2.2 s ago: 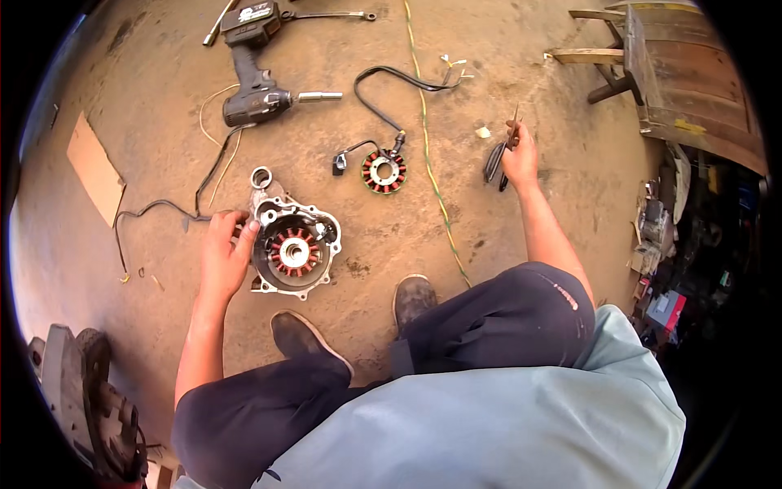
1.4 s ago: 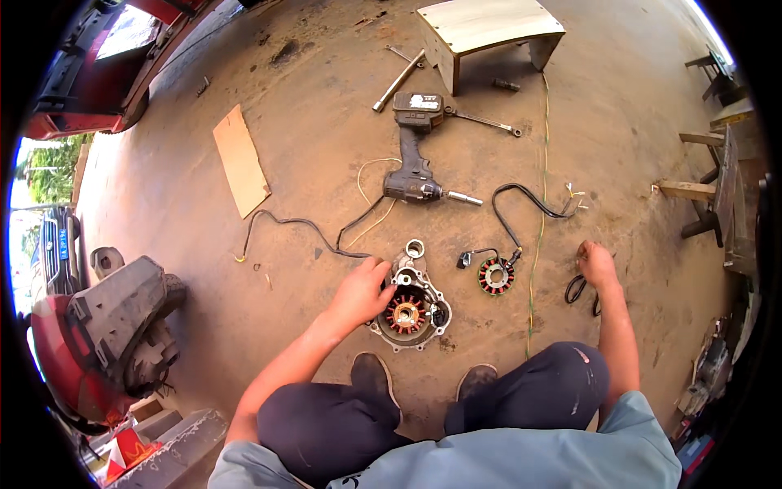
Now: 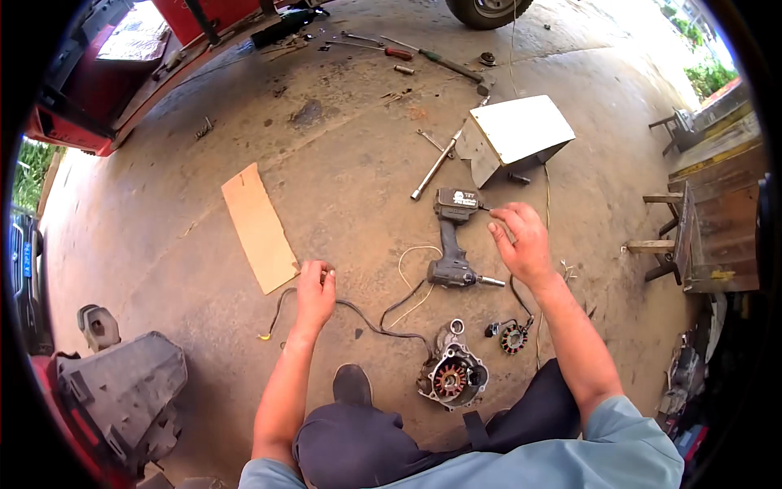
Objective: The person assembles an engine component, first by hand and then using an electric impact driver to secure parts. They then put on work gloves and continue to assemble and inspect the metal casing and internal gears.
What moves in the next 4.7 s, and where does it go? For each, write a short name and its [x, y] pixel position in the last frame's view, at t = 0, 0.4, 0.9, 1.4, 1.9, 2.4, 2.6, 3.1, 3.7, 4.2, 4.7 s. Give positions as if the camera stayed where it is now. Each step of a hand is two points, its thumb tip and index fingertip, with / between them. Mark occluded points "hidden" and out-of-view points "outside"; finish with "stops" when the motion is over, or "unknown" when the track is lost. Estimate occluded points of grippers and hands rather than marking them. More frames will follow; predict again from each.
slim dark socket bit: hidden hidden hidden hidden hidden hidden hidden [392, 149] [418, 159] [455, 182] [490, 206]
left hand: [332, 270]/[328, 274] [365, 235]/[355, 241] [303, 265]/[289, 248] [292, 268]/[285, 249] [455, 149]/[454, 147] [455, 149]/[459, 140] [455, 147]/[462, 138] [395, 149]/[395, 148] [427, 163]/[422, 161] [481, 280]/[483, 273] [489, 206]/[486, 203]
right hand: [493, 225]/[497, 213] [469, 146]/[479, 112] [483, 144]/[478, 109] [507, 170]/[501, 140] [498, 160]/[504, 134] [496, 157]/[503, 131] [500, 157]/[510, 129] [498, 163]/[504, 134] [503, 169]/[509, 137] unknown

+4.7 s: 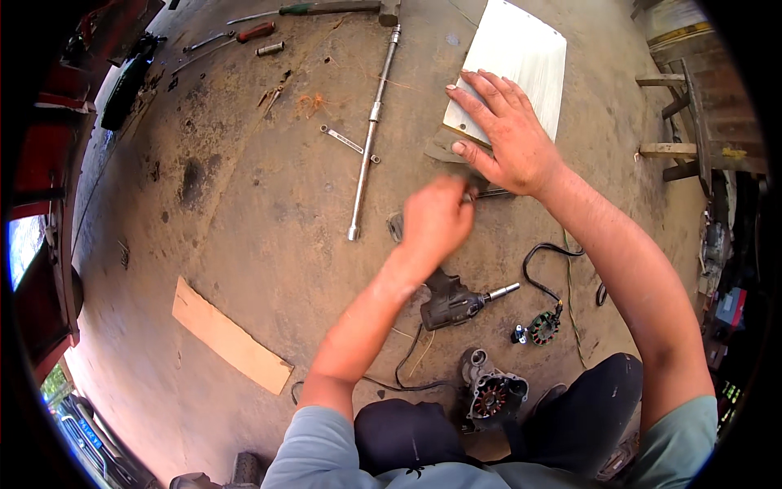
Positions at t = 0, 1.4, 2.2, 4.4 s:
long steel extension bar: [371, 132] [375, 342] [396, 161] [342, 257]
short steel socket adapter: [396, 35] [388, 303] [478, 66] [661, 366]
left hand: [466, 198]/[460, 194] [376, 380]/[367, 375] [380, 198]/[361, 200] unknown
right hand: [458, 142]/[455, 87] [399, 283]/[379, 283] [474, 80]/[492, 82] [654, 365]/[656, 352]

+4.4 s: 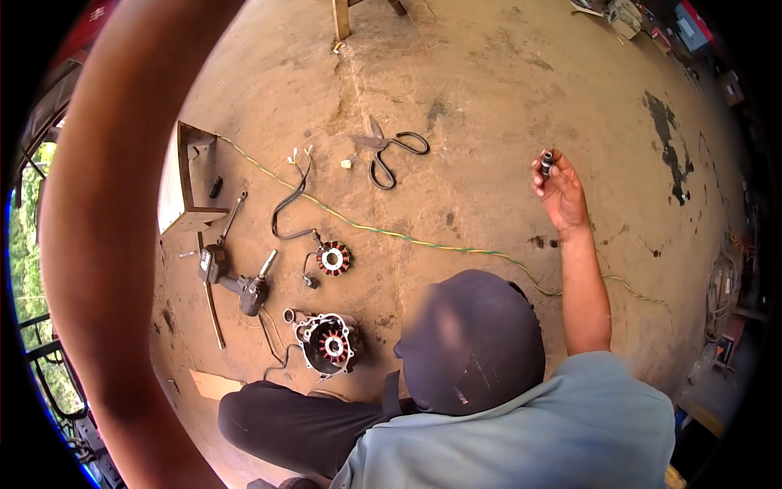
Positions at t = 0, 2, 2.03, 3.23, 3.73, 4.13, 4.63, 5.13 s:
chrome deep socket: [268, 263] [268, 263] [268, 263] [268, 263] [268, 263] [271, 263] [255, 250] hidden
slim dark socket bit: hidden [247, 327] [247, 332] [181, 374] [294, 396] [278, 380] [293, 383] [292, 393]
short steel socket adapter: [546, 163] [279, 308] [281, 312] [201, 364] [311, 392] [290, 379] [307, 381] [308, 391]
right hand: [555, 170]/[544, 151] [291, 323]/[291, 318] [288, 325]/[288, 318] [220, 308]/[192, 284] [268, 247]/[268, 239] [284, 259]/[276, 254] [258, 244]/[255, 241] [243, 273]/[245, 275]

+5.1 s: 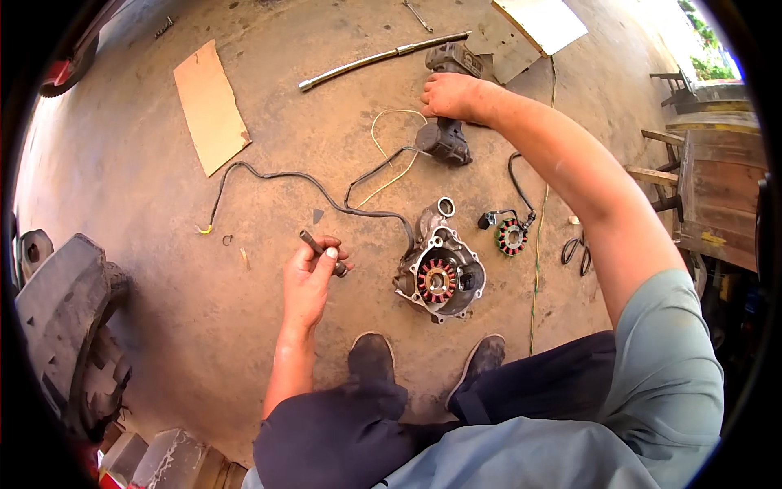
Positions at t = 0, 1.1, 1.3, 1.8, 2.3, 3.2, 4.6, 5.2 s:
black cordless impact driver: [448, 108] [521, 360] [517, 352] [529, 350] [612, 314] [556, 277] [546, 268] [543, 264]
slim dark socket bit: [313, 243] [418, 283] [405, 289] [424, 271] hidden hidden [471, 263] [469, 264]
short steel socket adapter: [338, 269] [454, 310] [449, 312] [471, 304] [480, 283] [491, 256] stops
left hand: [331, 247]/[335, 241] [428, 293]/[441, 289] [422, 300]/[434, 295] [452, 294]/[454, 281] [677, 280]/[654, 264] [482, 261]/[488, 252] [425, 316]/[406, 248] [418, 311]/[416, 255]
right hand: [443, 111]/[437, 113] [491, 381]/[491, 339] [489, 374]/[488, 341] [500, 358]/[501, 318] [649, 338]/[625, 274] [536, 290]/[535, 272] [529, 279]/[525, 273] [532, 279]/[524, 262]

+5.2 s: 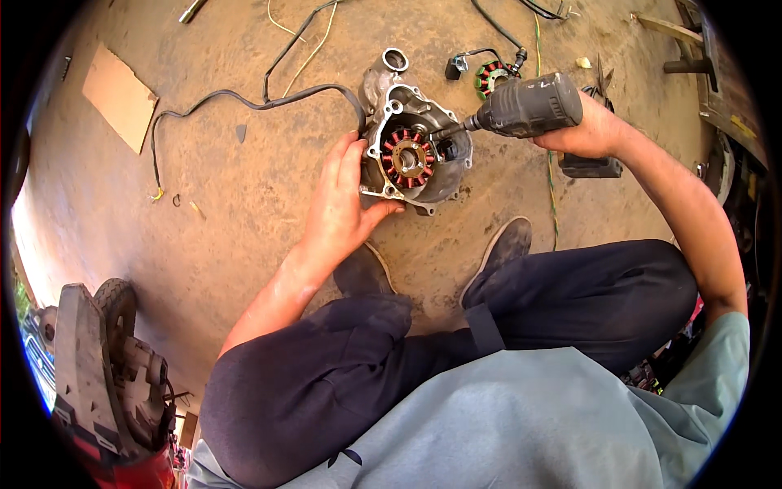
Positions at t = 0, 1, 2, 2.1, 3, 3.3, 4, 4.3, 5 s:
black cordless impact driver: [550, 120] [548, 134] [595, 147] [601, 187] [573, 233] [591, 297] [539, 181] [527, 169] [592, 160]
metal engine cover with copper stator: [413, 149] [403, 163] stops
short steel socket adapter: [470, 123] [466, 151] [464, 194] [471, 309] hidden hidden [414, 231] [416, 207] [464, 233]
left hand: [393, 206]/[364, 137] [452, 132]/[467, 115] [455, 87]/[469, 47] [506, 85]/[492, 35] [542, 108]/[466, 67] [544, 67]/[462, 41] [447, 163]/[454, 151] [451, 156]/[458, 146] [464, 185]/[459, 168]
right hand: [538, 141]/[523, 119] [538, 154]/[523, 118] [567, 124]/[553, 112] [590, 137]/[552, 105] [528, 180]/[511, 155] [598, 198]/[549, 161] [545, 184]/[532, 147] [541, 174]/[528, 139] [582, 194]/[567, 159]

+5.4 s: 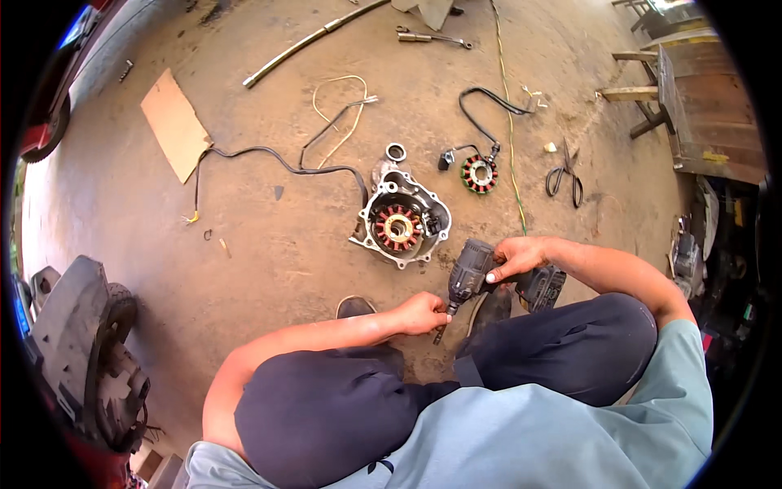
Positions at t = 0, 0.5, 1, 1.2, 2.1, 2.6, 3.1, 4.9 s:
black cordless impact driver: [499, 276] [497, 253] stops
slim dark socket bit: [440, 333] [440, 295] stops
short steel socket adapter: [451, 311] [453, 274] stops
green-handled screwdriver: hidden hidden outside outside outside outside outside [520, 204]
left hand: [450, 317]/[442, 320] [420, 319]/[421, 317] [286, 149]/[289, 146] [269, 105]/[262, 94] [285, 82]/[268, 64] outside outside [381, 181]/[364, 174]
right hand: [486, 281]/[493, 281] [485, 262]/[494, 252] [509, 190]/[506, 183] [494, 111]/[487, 102] outside outside outside [570, 214]/[541, 203]

